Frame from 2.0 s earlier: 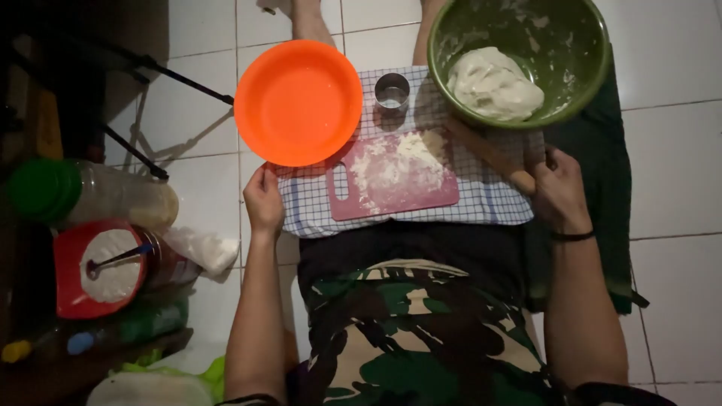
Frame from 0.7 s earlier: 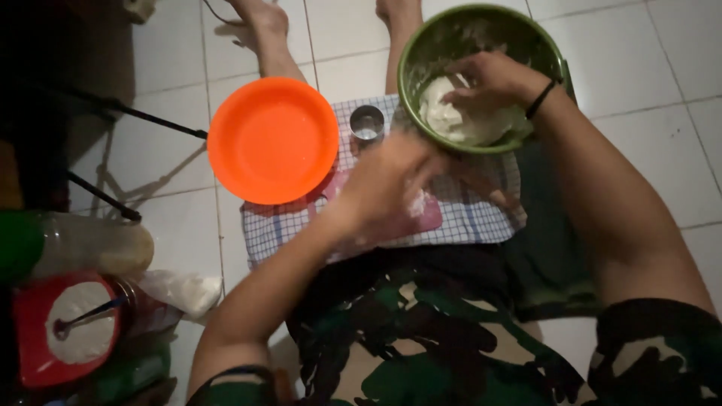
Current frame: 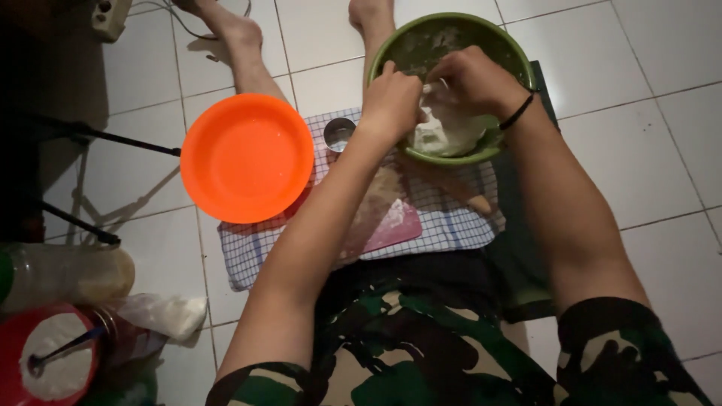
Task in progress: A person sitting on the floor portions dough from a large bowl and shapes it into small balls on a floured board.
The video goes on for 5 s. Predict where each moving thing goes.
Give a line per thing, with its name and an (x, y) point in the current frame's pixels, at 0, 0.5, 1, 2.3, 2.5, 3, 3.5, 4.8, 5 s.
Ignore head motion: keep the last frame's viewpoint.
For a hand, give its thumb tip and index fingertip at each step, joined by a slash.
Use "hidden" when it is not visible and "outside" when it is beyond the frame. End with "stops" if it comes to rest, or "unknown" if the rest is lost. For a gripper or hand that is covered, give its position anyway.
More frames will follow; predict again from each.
small piece of white dough: hidden (450, 87) (454, 78) (456, 58) (464, 49) (448, 50) (455, 52) hidden hidden
left hand: (417, 115)/(407, 101) (411, 105)/(408, 105) (415, 103)/(408, 107) (434, 92)/(430, 90) (439, 91)/(432, 88) (450, 83)/(441, 72) (442, 63)/(447, 61) (421, 70)/(420, 69) (422, 70)/(424, 67)
right hand: (436, 99)/(431, 82) (457, 106)/(443, 77) (449, 94)/(445, 82) (445, 67)/(446, 55) (457, 50)/(454, 42) (455, 47)/(446, 43) (453, 69)/(444, 43) (451, 69)/(448, 68) (447, 44)/(446, 61)

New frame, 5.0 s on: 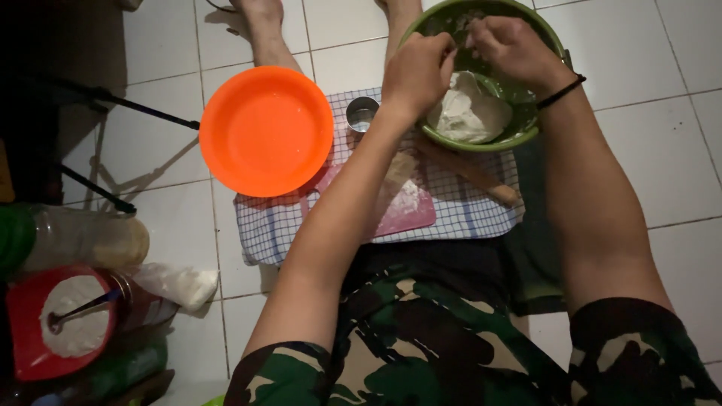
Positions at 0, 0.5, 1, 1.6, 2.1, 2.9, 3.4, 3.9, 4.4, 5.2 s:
small piece of white dough: hidden hidden (370, 202) (358, 204) (359, 197) (356, 206) (340, 194) (354, 198) (357, 195) (379, 182)
left hand: (447, 55)/(449, 52) (431, 63)/(439, 44) (372, 223)/(363, 193) (354, 214)/(356, 204) (357, 206)/(357, 190) (368, 218)/(363, 202) (347, 199)/(345, 187) (352, 206)/(349, 195) (359, 219)/(348, 195) (344, 198)/(340, 186)
right hand: (474, 29)/(472, 47) (533, 4)/(496, 52) (369, 208)/(368, 197) (360, 221)/(355, 200) (366, 208)/(356, 200) (357, 208)/(353, 202) (352, 220)/(344, 199) (360, 214)/(351, 200) (364, 205)/(360, 197) (386, 181)/(391, 177)

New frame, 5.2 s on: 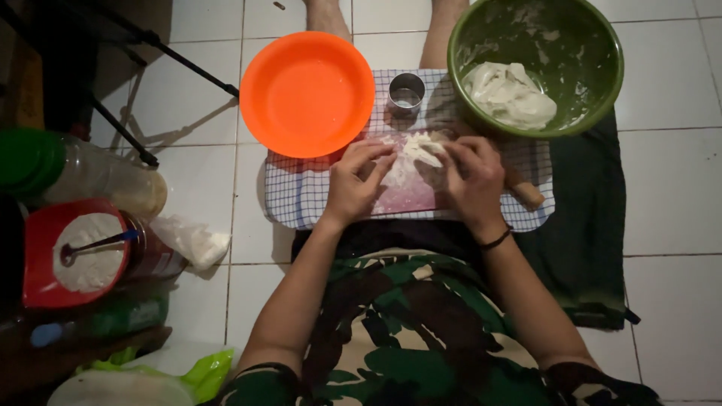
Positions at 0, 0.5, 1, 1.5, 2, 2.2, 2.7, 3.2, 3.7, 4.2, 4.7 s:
small piece of white dough: (425, 156) (418, 147) (414, 168) stops
wooden rolling pin: (508, 176) (508, 176) (508, 176) (508, 176) (508, 176) (508, 176) (494, 153) (486, 146) (638, 130) (636, 83) (651, 90)
left hand: (395, 162)/(393, 149) (389, 157)/(393, 147) (400, 179)/(396, 165) (369, 188)/(367, 169) (361, 177)/(359, 169) (361, 175)/(360, 167) (383, 202)/(370, 179) (382, 194)/(373, 178) (334, 186)/(336, 169) (331, 192)/(337, 165) (330, 192)/(341, 166)
right hand: (436, 152)/(441, 149) (423, 154)/(430, 151) (431, 160)/(435, 150) (452, 166)/(464, 157) (456, 171)/(466, 158) (463, 172)/(466, 161) (496, 178)/(512, 174) (489, 166)/(499, 152) (594, 113)/(610, 105) (597, 101)/(593, 103) (606, 82)/(616, 84)

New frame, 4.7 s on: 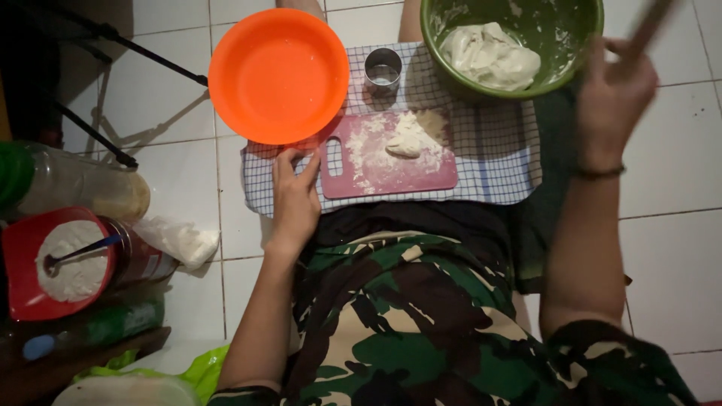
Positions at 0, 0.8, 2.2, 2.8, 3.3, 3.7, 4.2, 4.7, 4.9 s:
small piece of white dough: (404, 147) (404, 147) (381, 141) (393, 147) (395, 151) (399, 150) (398, 149) (412, 134) (416, 132)
wooden rolling pin: (637, 47) (469, 112) (473, 124) stops
left hand: (313, 179)/(322, 151) (309, 173)/(321, 157) (389, 146)/(382, 140) (387, 158)/(383, 148) (389, 157)/(389, 154) (391, 159)/(389, 150) (391, 158)/(388, 151) (379, 141)/(379, 142) (375, 137)/(371, 143)
right hand: (591, 42)/(602, 44) (466, 133)/(486, 128) (390, 159)/(390, 134) (405, 147)/(404, 131) (398, 157)/(391, 145) (410, 152)/(393, 142) (403, 152)/(391, 138) (408, 135)/(404, 125) (412, 133)/(411, 126)

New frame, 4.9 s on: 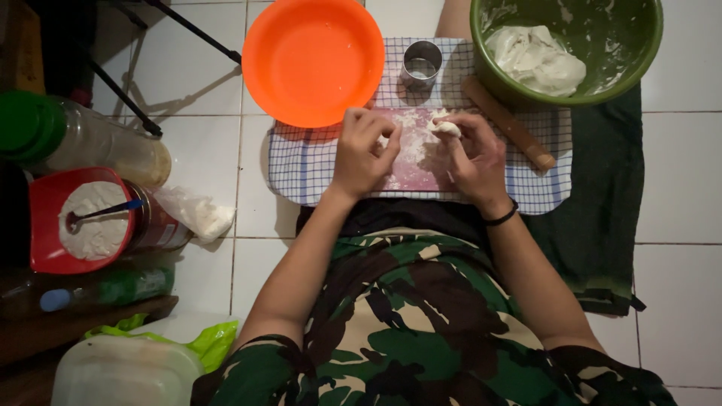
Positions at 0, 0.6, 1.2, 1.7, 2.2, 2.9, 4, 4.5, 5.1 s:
small piece of white dough: (446, 129) (440, 129) (435, 133) (415, 136) (423, 140) (423, 132) (412, 138) (416, 149) (416, 143)
left hand: (403, 130)/(397, 135) (384, 116)/(374, 119) (388, 116)/(391, 109) (418, 139)/(417, 128) (422, 153)/(419, 123) (416, 142)/(417, 129) (422, 153)/(418, 124) (415, 166)/(414, 141) (407, 128)/(409, 124)
right hand: (441, 129)/(441, 122) (436, 130)/(441, 125) (427, 137)/(436, 126) (423, 154)/(420, 127) (427, 149)/(429, 139) (419, 146)/(425, 130) (419, 147)/(423, 140) (422, 150)/(418, 145) (426, 155)/(417, 149)

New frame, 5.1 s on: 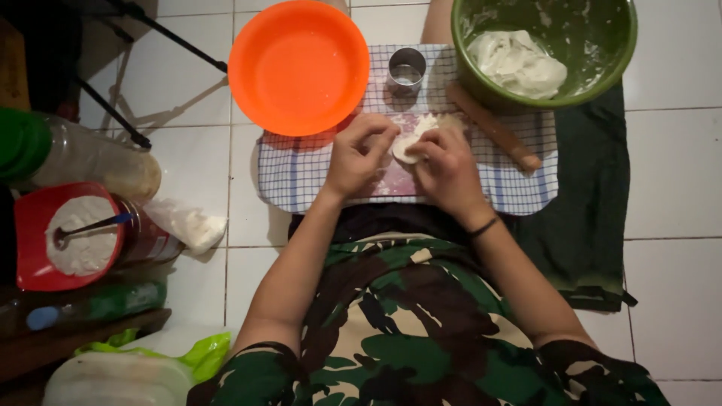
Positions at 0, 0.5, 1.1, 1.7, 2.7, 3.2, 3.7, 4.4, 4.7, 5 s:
clear plastic bag of flour: (190, 226) (190, 226) (190, 226) (190, 226) (190, 226) (184, 222) (197, 221) (243, 146) (327, 151) (328, 159)
left hand: (397, 134)/(398, 130) (398, 132)/(398, 118) (386, 122)/(392, 118) (398, 132)/(398, 122) (375, 136)/(377, 132) (191, 207)/(159, 229) (176, 207)/(174, 208) (220, 114)/(212, 115) (316, 118)/(310, 117) (332, 134)/(320, 132)
right hand: (417, 160)/(407, 155) (410, 158)/(416, 142) (417, 139)/(429, 135) (411, 157)/(410, 163) (409, 146)/(414, 141) (411, 142)/(415, 141) (411, 144)/(414, 143) (383, 154)/(383, 128) (335, 205)/(340, 131) (321, 200)/(337, 156)

